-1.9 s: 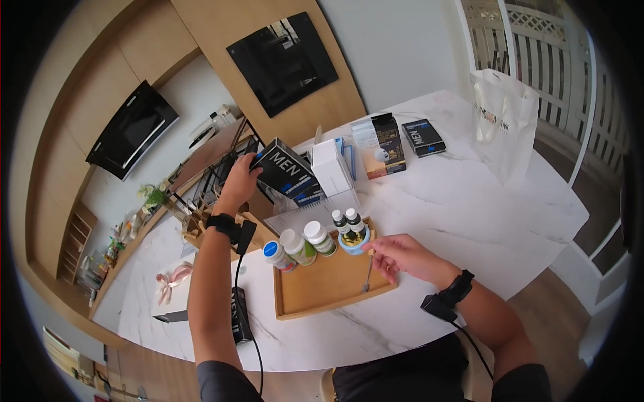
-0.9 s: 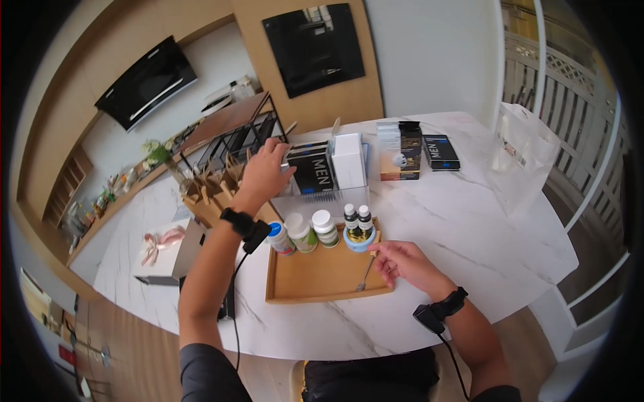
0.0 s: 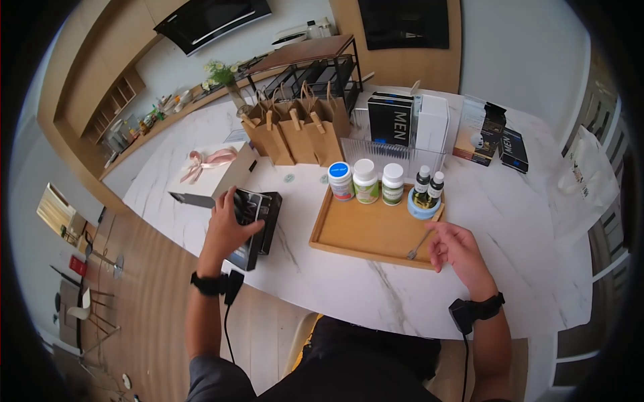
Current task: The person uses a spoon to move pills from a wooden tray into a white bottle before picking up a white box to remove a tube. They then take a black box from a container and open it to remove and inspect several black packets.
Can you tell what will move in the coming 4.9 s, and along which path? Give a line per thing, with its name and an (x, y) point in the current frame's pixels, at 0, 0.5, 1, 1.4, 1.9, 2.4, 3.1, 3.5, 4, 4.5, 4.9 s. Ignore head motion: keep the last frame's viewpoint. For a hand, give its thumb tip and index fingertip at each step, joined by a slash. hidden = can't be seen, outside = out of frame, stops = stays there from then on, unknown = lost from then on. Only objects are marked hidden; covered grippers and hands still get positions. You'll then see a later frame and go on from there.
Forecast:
black MEN box: (245, 227) (437, 242) (445, 224) (444, 223) (446, 217) (452, 218) (453, 220) (449, 216) (448, 218) (453, 222) (453, 223)
left hand: (262, 226)/(234, 189) (421, 290)/(445, 204) (404, 231)/(411, 181) (393, 212)/(389, 176) (404, 231)/(403, 203) (408, 236)/(407, 204) (408, 237)/(407, 204) stops
right hand: (442, 229)/(426, 226) (458, 225)/(438, 222) (470, 208)/(467, 198) (482, 202)/(467, 197) (487, 204)/(479, 192) (493, 210)/(491, 192) (496, 216)/(498, 193) unknown

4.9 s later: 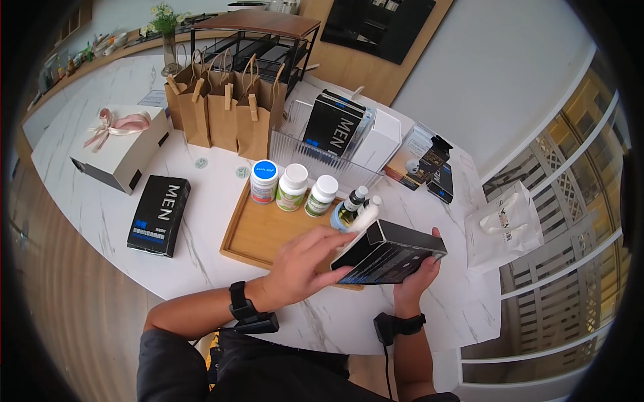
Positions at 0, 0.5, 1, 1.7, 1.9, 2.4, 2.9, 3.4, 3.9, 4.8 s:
black MEN box: (389, 253) (390, 253) (385, 255) (414, 256) (409, 260) (397, 250) (394, 248) (393, 239) (392, 254) (408, 260)
stack of black packets: hidden hidden hidden (270, 235) (285, 240) stops
black foil packet: hidden hidden hidden hidden hidden (307, 217) (375, 229) (388, 240) (393, 257) hidden
left hand: (347, 271)/(352, 238) (348, 272)/(354, 239) (344, 270)/(349, 250) (229, 211)/(238, 218) (247, 224)/(246, 239) (221, 187)/(240, 164) (348, 205)/(356, 188) (346, 243)/(354, 224) (404, 273)/(397, 261) (402, 276)/(396, 273)
right hand: (434, 258)/(433, 229) (434, 257)/(433, 229) (425, 255)/(426, 228) (436, 238)/(410, 225) (432, 238)/(407, 227) (436, 234)/(412, 224) (430, 232)/(409, 227) (424, 232)/(401, 227) (425, 234)/(397, 224) (432, 236)/(403, 217)

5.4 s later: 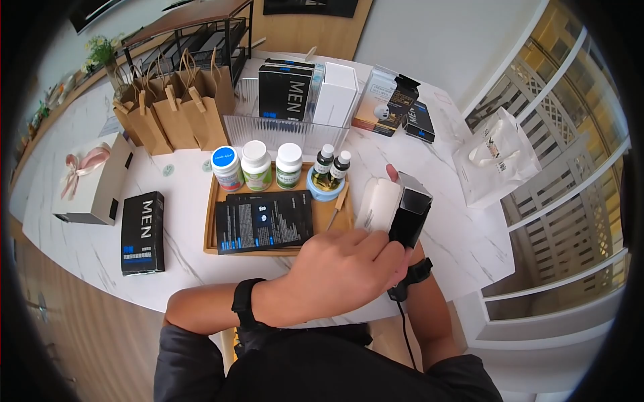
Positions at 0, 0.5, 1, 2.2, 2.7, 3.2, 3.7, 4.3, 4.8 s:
black MEN box: (402, 213) (421, 222) (409, 218) (361, 216) (371, 199) (378, 188) (368, 200) (375, 190) (360, 199)
black foil packet: hidden hidden hidden (263, 228) (299, 235) (300, 224) (295, 196) (341, 184) hidden
left hand: (399, 256)/(376, 263) (404, 284)/(400, 273) (399, 270)/(401, 266) (226, 227)/(219, 211) (251, 179)/(248, 165) (257, 170)/(256, 161) (257, 149)/(255, 146) (290, 186)/(291, 154) (273, 216)/(276, 203)
right hand: (405, 188)/(389, 168) (423, 191)/(397, 165) (424, 187)/(383, 174) (399, 178)/(380, 186) (402, 177)/(381, 183) (411, 175)/(391, 179) (405, 176)/(385, 180) (406, 177)/(386, 178) (395, 180)/(374, 185)

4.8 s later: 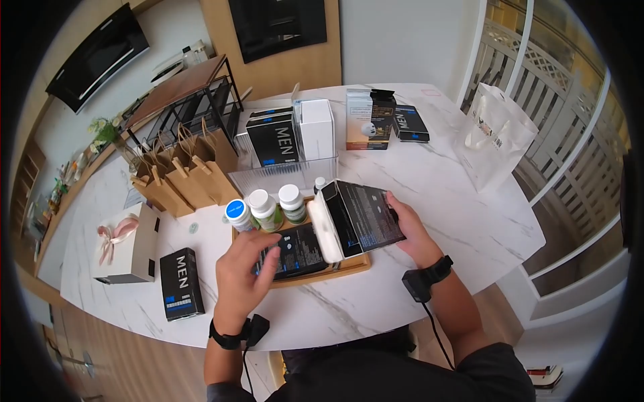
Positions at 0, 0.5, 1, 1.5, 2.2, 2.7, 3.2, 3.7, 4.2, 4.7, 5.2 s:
black MEN box: (363, 217) (364, 221) (387, 220) (379, 232) (370, 234) (370, 228) (379, 210) (376, 215) (375, 212) (368, 216) (365, 232)
black foil packet: hidden hidden hidden hidden (292, 251) (273, 232) (307, 229) (300, 223) (299, 221) hidden hidden
left hand: (277, 250)/(277, 240) (325, 258)/(316, 213) (283, 268)/(278, 248) (278, 276)/(257, 234) (267, 253)/(261, 236) (226, 237)/(224, 232) (273, 197)/(276, 192) (265, 193)/(268, 190) (272, 190)/(276, 187) (316, 203)/(316, 183) (324, 216)/(332, 201)
right hand: (390, 191)/(373, 201) (387, 192)/(371, 203) (393, 191)/(376, 200) (390, 191)/(376, 203) (391, 191)/(375, 203) (393, 188)/(379, 200) (404, 183)/(387, 189) (403, 185)/(386, 191) (407, 184)/(393, 183) (400, 187)/(383, 194) (389, 193)/(373, 195)

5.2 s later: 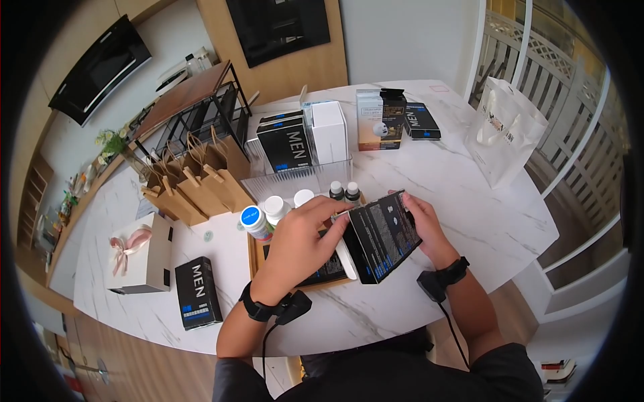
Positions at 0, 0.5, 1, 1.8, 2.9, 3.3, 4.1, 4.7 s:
black MEN box: (382, 235) (386, 227) (392, 222) hidden (391, 214) (389, 205) (391, 204) (389, 223)
black foil packet: hidden hidden hidden (305, 256) (328, 213) hidden hidden hidden
left hand: (343, 222)/(349, 206) (344, 224)/(348, 200) (286, 278)/(273, 245) (268, 256)/(265, 245) (281, 182)/(286, 168) (346, 222)/(341, 185) (309, 262)/(310, 233) (308, 233)/(318, 210)
right hand: (405, 194)/(389, 197) (412, 188)/(396, 196) (418, 184)/(402, 193) unknown

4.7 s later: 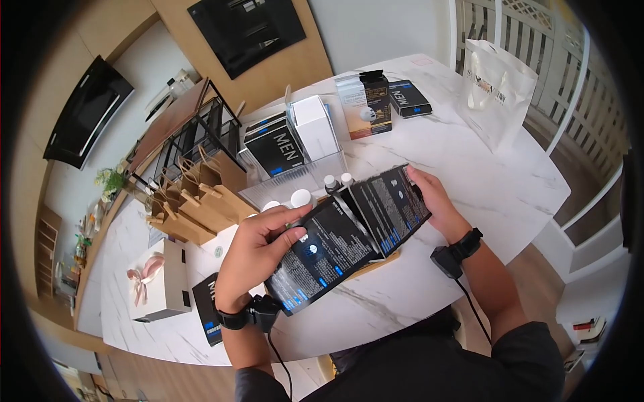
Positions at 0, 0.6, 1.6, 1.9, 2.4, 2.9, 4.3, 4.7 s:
black MEN box: (391, 208) (388, 212) (389, 198) (387, 206) (382, 221) (384, 200) (387, 215) (391, 205)
black foil packet: (315, 256) (348, 233) hidden hidden hidden hidden hidden hidden
black foil packet: hidden hidden (318, 255) (310, 270) (331, 262) hidden hidden hidden
black foil packet: hidden hidden hidden hidden hidden (323, 253) (322, 262) (341, 228)
left hand: (304, 233)/(310, 209) (293, 205)/(294, 175) (308, 250)/(306, 235) (303, 250)/(310, 223) (325, 216)/(323, 191) (324, 261)/(320, 231) (307, 240)/(310, 204) (264, 195)/(285, 174)
right hand: (409, 167)/(395, 176) (401, 175)/(389, 187) (410, 166)/(397, 178) (408, 168)/(395, 179) (395, 180)/(386, 193) (403, 173)/(392, 188) stops

